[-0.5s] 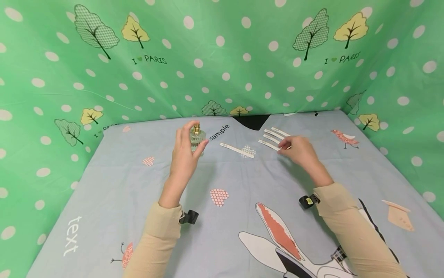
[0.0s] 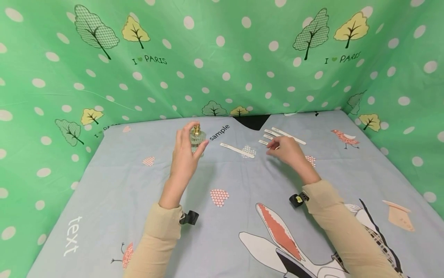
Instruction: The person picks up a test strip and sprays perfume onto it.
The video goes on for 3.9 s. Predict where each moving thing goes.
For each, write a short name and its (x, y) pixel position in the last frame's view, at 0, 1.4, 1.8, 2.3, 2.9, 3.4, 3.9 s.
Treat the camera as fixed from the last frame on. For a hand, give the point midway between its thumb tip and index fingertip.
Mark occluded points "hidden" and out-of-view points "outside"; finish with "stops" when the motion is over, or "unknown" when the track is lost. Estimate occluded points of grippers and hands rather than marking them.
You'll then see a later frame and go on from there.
white paper test strip: (237, 151) (236, 149) (236, 150) (239, 143) (234, 134) (229, 134) (237, 135)
right hand: (267, 150) (250, 156) (249, 154) (251, 147) (248, 140) (244, 142) (253, 142)

